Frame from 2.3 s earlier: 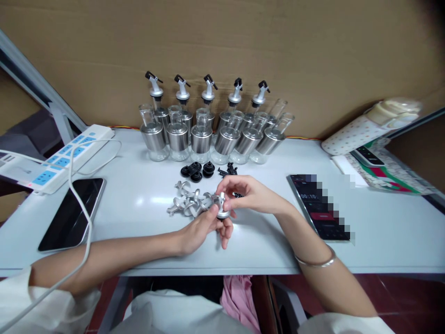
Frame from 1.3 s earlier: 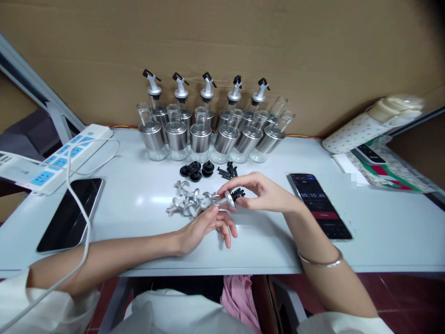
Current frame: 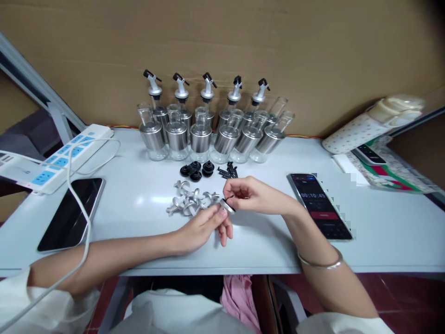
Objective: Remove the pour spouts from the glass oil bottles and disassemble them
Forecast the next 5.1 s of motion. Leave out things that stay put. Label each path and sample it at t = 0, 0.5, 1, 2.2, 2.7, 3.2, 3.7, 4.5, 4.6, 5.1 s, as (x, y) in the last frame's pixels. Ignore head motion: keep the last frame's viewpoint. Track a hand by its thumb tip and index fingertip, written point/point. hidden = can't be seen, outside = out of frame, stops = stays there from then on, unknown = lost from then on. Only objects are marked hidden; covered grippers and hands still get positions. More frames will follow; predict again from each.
silver spout body: (227, 206) (230, 194) (228, 183) (228, 177) (220, 178) (197, 164) (196, 185) hidden hidden hidden
black ribbed stopper: (232, 208) (237, 190) hidden (237, 179) (231, 179) (239, 175) (248, 155) (225, 168) (219, 171) (198, 157)
left hand: (228, 209)/(225, 226) (232, 200)/(218, 219) (228, 194)/(210, 188) (221, 180)/(210, 175) (212, 167)/(195, 185) (196, 151)/(174, 164) (195, 183)/(193, 185) (197, 223)/(197, 187) (201, 230)/(202, 191) (202, 229)/(208, 212)
right hand: (226, 205)/(231, 204) (231, 196)/(233, 191) (231, 171)/(232, 188) (236, 179)/(231, 182) (231, 186)/(227, 181) (248, 180)/(244, 182) (252, 163)/(249, 155) (234, 174)/(223, 167) (228, 174)/(217, 168) (204, 159)/(194, 155)

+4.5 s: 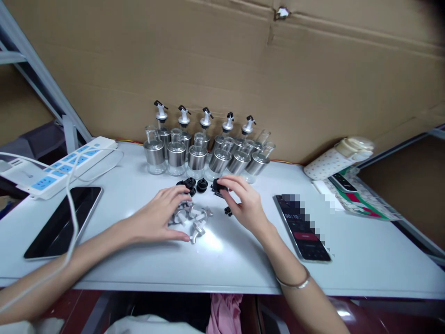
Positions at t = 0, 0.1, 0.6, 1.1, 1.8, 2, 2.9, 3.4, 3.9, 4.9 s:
black ribbed stopper: (218, 186) (213, 188) (196, 174) (191, 178) stops
glass oil bottle with steel sleeve: (241, 146) (241, 146) (241, 146) (241, 146) (241, 146) (241, 146) (241, 146) (241, 140) (278, 184) (207, 246)
silver spout body: (248, 126) (248, 126) (248, 126) (248, 126) (248, 126) (248, 126) (248, 126) (258, 113) (396, 124) (220, 204)
black spout lever: (252, 119) (252, 119) (252, 119) (252, 119) (252, 119) (252, 119) (252, 119) (262, 104) hidden (228, 191)
black ribbed stopper: (245, 133) (245, 133) (245, 133) (245, 133) (245, 133) (245, 133) (245, 133) (266, 134) (358, 142) hidden
left hand: (189, 236)/(192, 201) (192, 243)/(196, 205) (193, 241)/(200, 225) (192, 241)/(197, 210) (191, 232)/(196, 213) (191, 231)/(195, 210) (197, 312)/(223, 278) (198, 303)/(221, 278) (198, 301)/(219, 280) (201, 296)/(214, 273)
right hand: (225, 191)/(216, 184) (220, 191)/(211, 184) (200, 176)/(192, 172) (201, 191)/(199, 191) (196, 233)/(200, 215) (199, 230)/(202, 211) (248, 128)/(257, 114) (251, 118)/(261, 103) (391, 146)/(391, 108) (215, 212)/(214, 203)

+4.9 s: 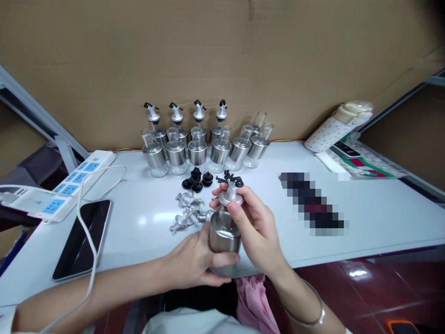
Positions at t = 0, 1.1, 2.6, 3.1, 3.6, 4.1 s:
glass oil bottle with steel sleeve: (225, 238) (226, 241) (237, 134) stops
silver spout body: (231, 195) (245, 212) (248, 140) (253, 134) (218, 180) (223, 188)
black spout lever: (237, 181) (256, 205) (254, 136) (259, 130) (219, 170) (225, 181)
left hand: (228, 284)/(236, 261) (230, 290)/(236, 270) (226, 293)/(249, 287) (220, 283)/(238, 274) (200, 209)/(202, 194) (205, 220)/(205, 202)
right hand: (228, 203)/(224, 195) (236, 211)/(245, 199) (241, 135)/(251, 130) (245, 132)/(255, 127) (206, 186)/(207, 178) (211, 190)/(216, 189)

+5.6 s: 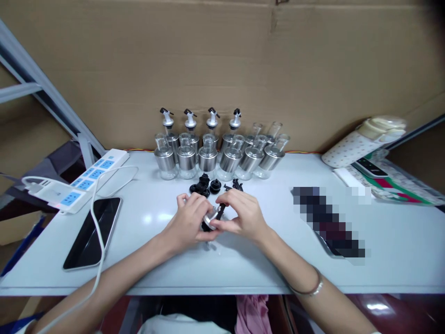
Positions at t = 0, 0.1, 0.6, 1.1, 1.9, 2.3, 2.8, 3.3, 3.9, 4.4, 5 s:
silver spout body: (211, 219) (216, 217) (208, 209) (214, 214) (215, 204) (208, 198) (210, 201) (211, 201) (223, 197) (219, 207) (211, 201)
black spout lever: (220, 212) (226, 209) (248, 174) (237, 184) hidden hidden hidden hidden hidden hidden hidden
small black spout cap: hidden hidden (214, 197) (225, 201) (223, 197) (237, 190) (248, 202) hidden hidden hidden hidden
black ribbed stopper: (206, 226) (211, 224) hidden hidden hidden hidden hidden hidden (231, 198) (226, 207) (221, 202)
left hand: (222, 227)/(211, 217) (230, 228)/(215, 217) (218, 218)/(210, 206) (221, 227)/(218, 208) (216, 209)/(219, 205) (210, 203)/(211, 196) (213, 206)/(213, 196) (216, 209)/(207, 201) (211, 204)/(211, 191) (212, 208)/(207, 210) (206, 193)/(190, 214)
right hand: (211, 222)/(219, 209) (217, 217)/(225, 210) (253, 169)/(253, 183) (239, 182)/(238, 189) (223, 196)/(225, 207) (238, 191)/(236, 192) (251, 203)/(246, 204) (244, 194)/(242, 198) (227, 195)/(226, 206) (225, 198)/(229, 215) (219, 208)/(215, 204)

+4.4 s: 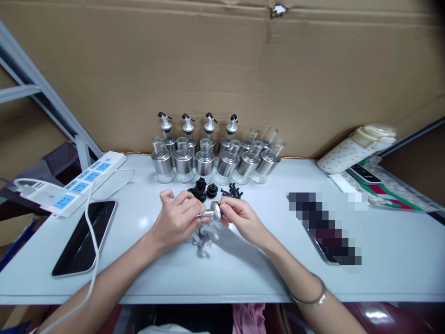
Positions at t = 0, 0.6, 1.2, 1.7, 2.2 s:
silver spout body: (214, 212) (206, 206) (170, 183) (192, 202) hidden
black ribbed stopper: (221, 212) (216, 207) (240, 184) (227, 185) (209, 185)
left hand: (207, 213)/(203, 215) (201, 197)/(185, 219) (177, 178)/(174, 192) (193, 203)/(197, 203) (196, 211)/(205, 209)
right hand: (219, 203)/(224, 220) (214, 213)/(210, 209) (241, 191)/(235, 181) (232, 189)/(228, 184) (214, 187)/(209, 181)

